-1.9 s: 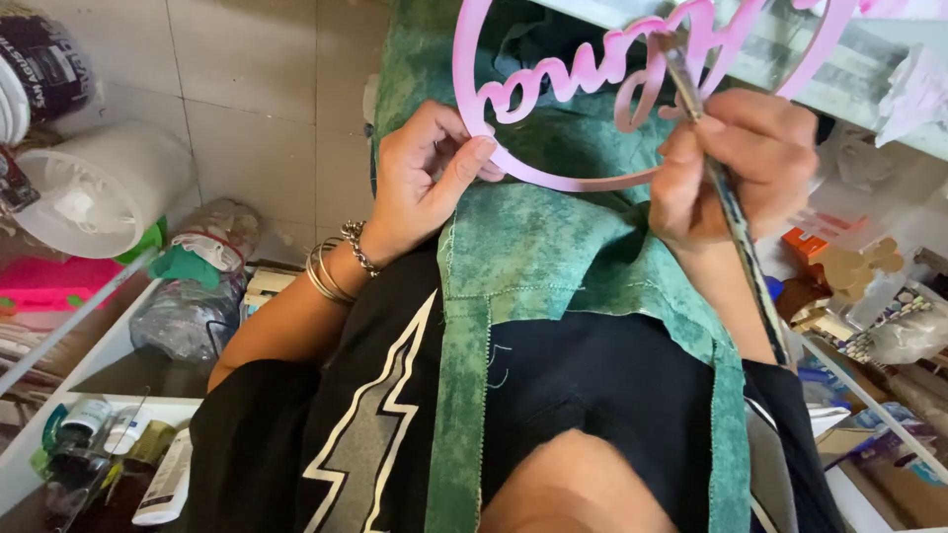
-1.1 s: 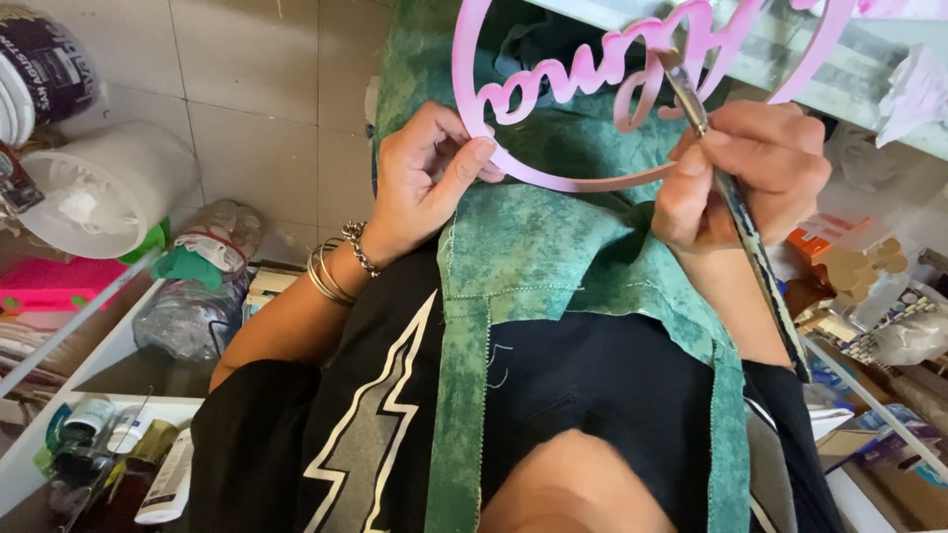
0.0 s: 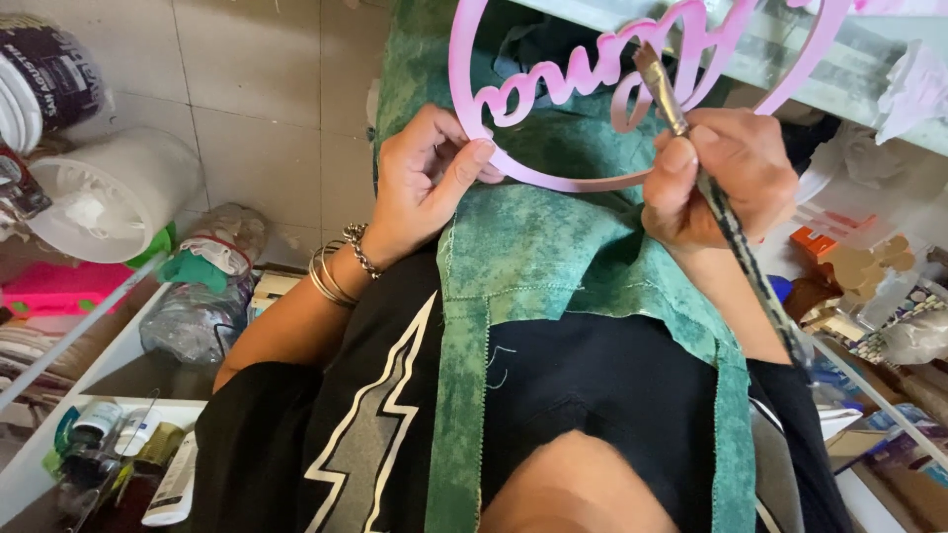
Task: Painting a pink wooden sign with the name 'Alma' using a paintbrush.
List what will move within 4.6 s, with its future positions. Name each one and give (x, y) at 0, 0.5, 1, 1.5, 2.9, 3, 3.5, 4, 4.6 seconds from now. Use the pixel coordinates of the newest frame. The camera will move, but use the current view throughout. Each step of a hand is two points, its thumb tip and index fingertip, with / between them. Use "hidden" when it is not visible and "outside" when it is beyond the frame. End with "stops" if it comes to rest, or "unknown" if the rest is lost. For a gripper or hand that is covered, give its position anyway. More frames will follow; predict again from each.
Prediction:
pink round 'Alma' wooden sign: (634, 44) (637, 44) (638, 44) (640, 51) (649, 81) stops
paintbrush with worn dark handle: (720, 207) (728, 217) (742, 223) (758, 229) (698, 248) (696, 246) (684, 244) stops
left hand: (486, 150)/(469, 158) (486, 150)/(472, 156) (488, 150)/(473, 153) (501, 170)/(499, 157) (559, 198)/(574, 181) (558, 197)/(574, 183) (557, 198)/(568, 185) (558, 199)/(564, 191) (561, 193)/(532, 180)
right hand: (684, 152)/(668, 181) (687, 145)/(703, 197) (712, 148)/(683, 174) (723, 190)/(697, 178) (641, 199)/(658, 188) (641, 197)/(659, 184) (637, 192)/(651, 178) (629, 200)/(644, 187) (623, 189)/(641, 185)

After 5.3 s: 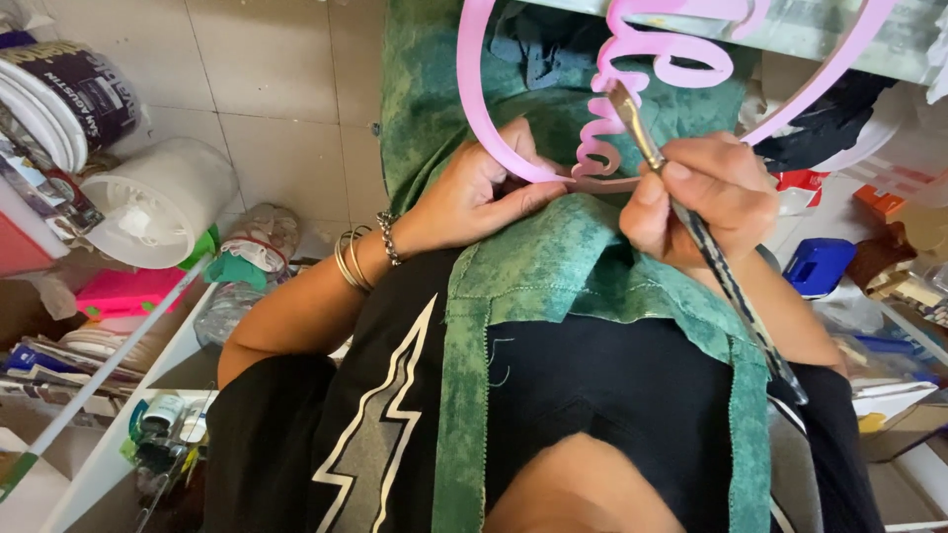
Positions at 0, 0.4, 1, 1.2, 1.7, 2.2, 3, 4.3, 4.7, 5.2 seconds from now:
paintbrush with worn dark handle: (704, 240) (700, 243) (734, 214) (737, 211) (750, 201) (743, 205) (721, 211) (701, 209) (707, 211) (713, 238)
left hand: (559, 184)/(526, 177) (559, 183)/(522, 175) (556, 187)/(562, 179) (556, 188)/(560, 184) (554, 187)/(570, 173) (556, 187)/(556, 180) (554, 187)/(559, 177) (559, 181)/(524, 175) (560, 182)/(528, 176) (557, 186)/(572, 169)
right hand: (641, 178)/(659, 170) (641, 184)/(664, 172) (673, 151)/(681, 139) (672, 150)/(670, 138) (688, 135)/(714, 116) (689, 140)/(719, 129) (663, 150)/(684, 128) (638, 145)/(654, 139) (647, 147)/(672, 139) (654, 182)/(670, 169)

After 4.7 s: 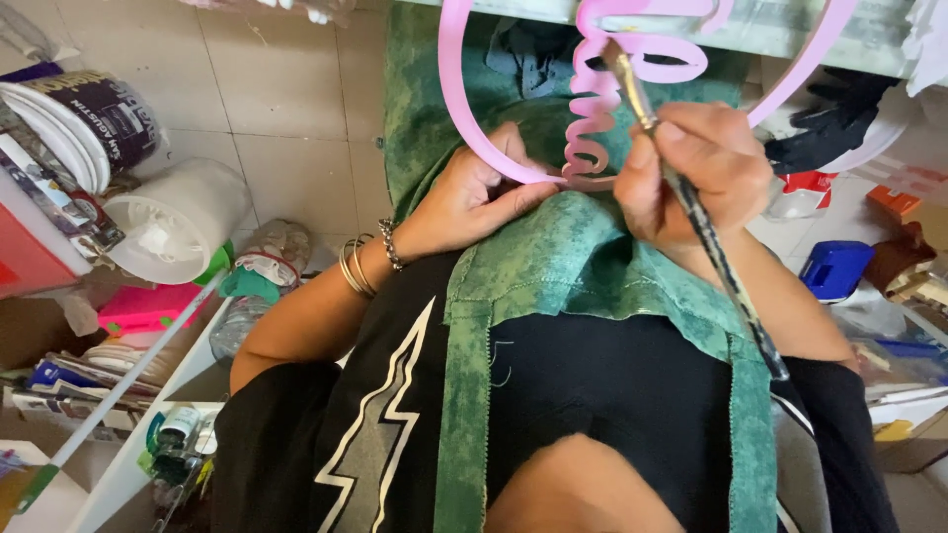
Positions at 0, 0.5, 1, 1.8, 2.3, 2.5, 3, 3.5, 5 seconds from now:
pink round 'Alma' wooden sign: (628, 44) (621, 40) (620, 42) (620, 42) (613, 40) (612, 40) (612, 40) (609, 44) outside
paintbrush with worn dark handle: (692, 207) (697, 233) (684, 230) (682, 234) (689, 245) (680, 240) (691, 235) (719, 256) outside
left hand: (549, 184)/(518, 180) (548, 189)/(562, 173) (552, 184)/(518, 181) (550, 188)/(530, 178) (561, 185)/(560, 177) (559, 185)/(553, 180) (559, 186)/(566, 174) (559, 181)/(555, 173) (558, 174)/(524, 172)
right hand: (630, 147)/(654, 139) (636, 180)/(653, 168) (622, 164)/(637, 161) (618, 166)/(641, 161) (627, 189)/(642, 176) (619, 185)/(630, 175) (621, 169)/(634, 172) (664, 207)/(687, 192) outside

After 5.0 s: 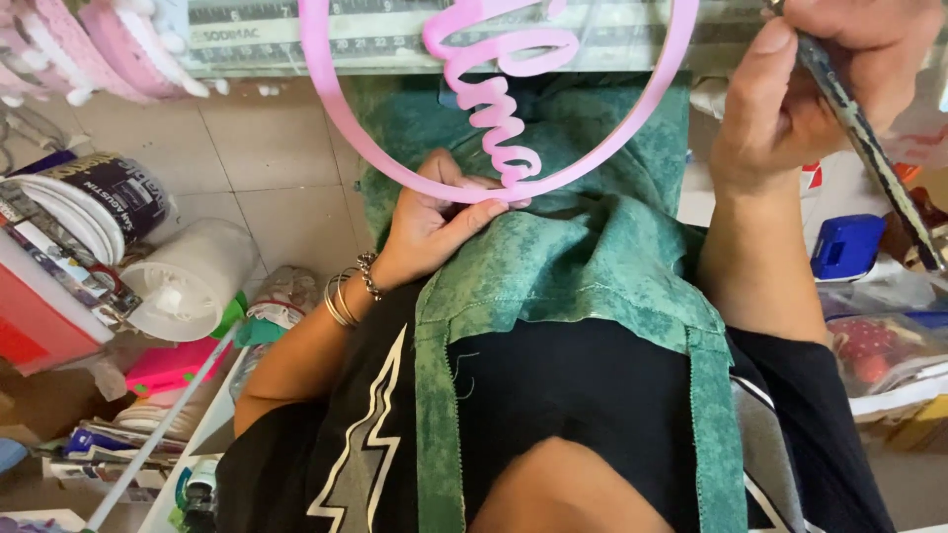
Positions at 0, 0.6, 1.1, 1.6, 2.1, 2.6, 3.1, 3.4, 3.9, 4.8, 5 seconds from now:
pink round 'Alma' wooden sign: (492, 41) (507, 58) stops
paintbrush with worn dark handle: (853, 126) (789, 191) (601, 241) (589, 237) (588, 239) (595, 244) (595, 242) (593, 240) (593, 226) (581, 223) (589, 226)
left hand: (497, 202)/(467, 204) (498, 202)/(514, 184) (499, 207)/(505, 189) (498, 209)/(499, 192) (497, 209)/(496, 198) (495, 208)/(496, 196) (494, 208)/(491, 199) (496, 207)/(495, 196) stops
right hand: (783, 40)/(815, 16) (765, 154)/(755, 124) (565, 195)/(559, 184) (567, 187)/(550, 187) (555, 201)/(564, 188) (560, 193)/(557, 192) (563, 189)/(556, 193) (565, 185)/(556, 193) (551, 188)/(568, 185) (538, 174)/(543, 175) (544, 188)/(566, 181)

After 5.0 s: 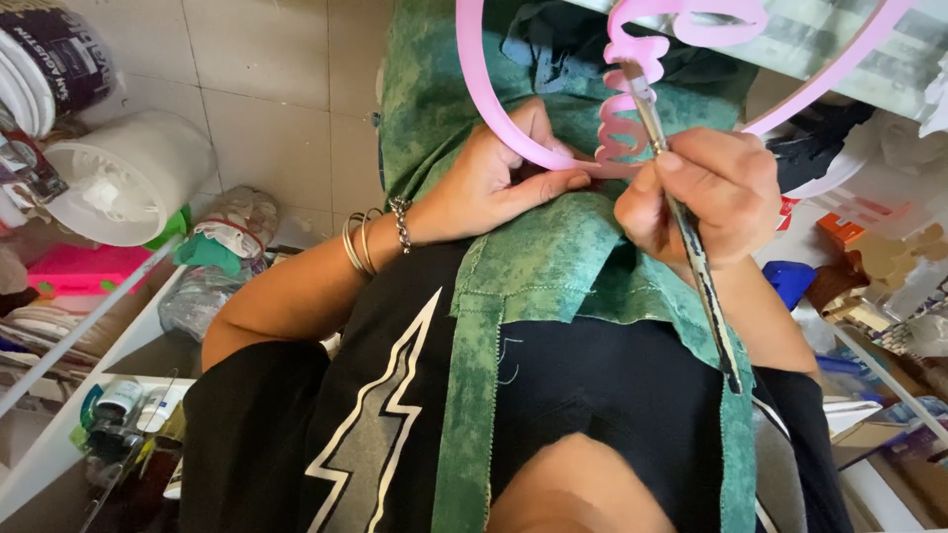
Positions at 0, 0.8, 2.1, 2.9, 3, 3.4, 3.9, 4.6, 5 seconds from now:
paintbrush with worn dark handle: (684, 225) (693, 222) (744, 223) (726, 244) (722, 237) (728, 239) (717, 250) (718, 236) (720, 233)
right hand: (651, 174)/(667, 171) (667, 160)/(676, 159) (699, 160)/(738, 161) (683, 181)/(713, 176) (676, 168)/(696, 163) (688, 173)/(713, 164) (679, 185)/(709, 173) (672, 167)/(691, 157) (681, 161)/(695, 159)

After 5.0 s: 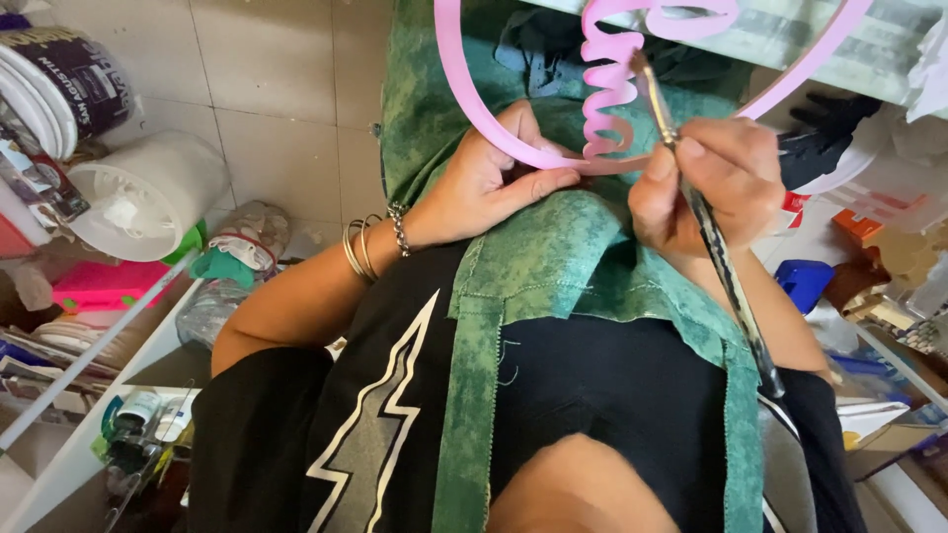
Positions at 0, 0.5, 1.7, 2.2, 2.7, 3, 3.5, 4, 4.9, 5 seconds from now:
pink round 'Alma' wooden sign: (630, 24) (631, 26) outside outside outside outside (625, 17) (632, 21) stops
paintbrush with worn dark handle: (707, 224) (724, 247) outside outside outside outside outside (793, 202) (778, 196) (794, 198)
left hand: (567, 177)/(576, 160) (567, 179)/(581, 154) (565, 174)/(582, 160) (571, 169)/(569, 169) (571, 168)/(547, 163) (570, 171)/(577, 163) (570, 174)/(574, 167) (568, 177)/(585, 162) stops
right hand: (664, 154)/(679, 152) (671, 186)/(694, 180) outside outside outside outside outside/(917, 134) (733, 160)/(725, 148) (714, 152)/(704, 146) (729, 148)/(725, 138)

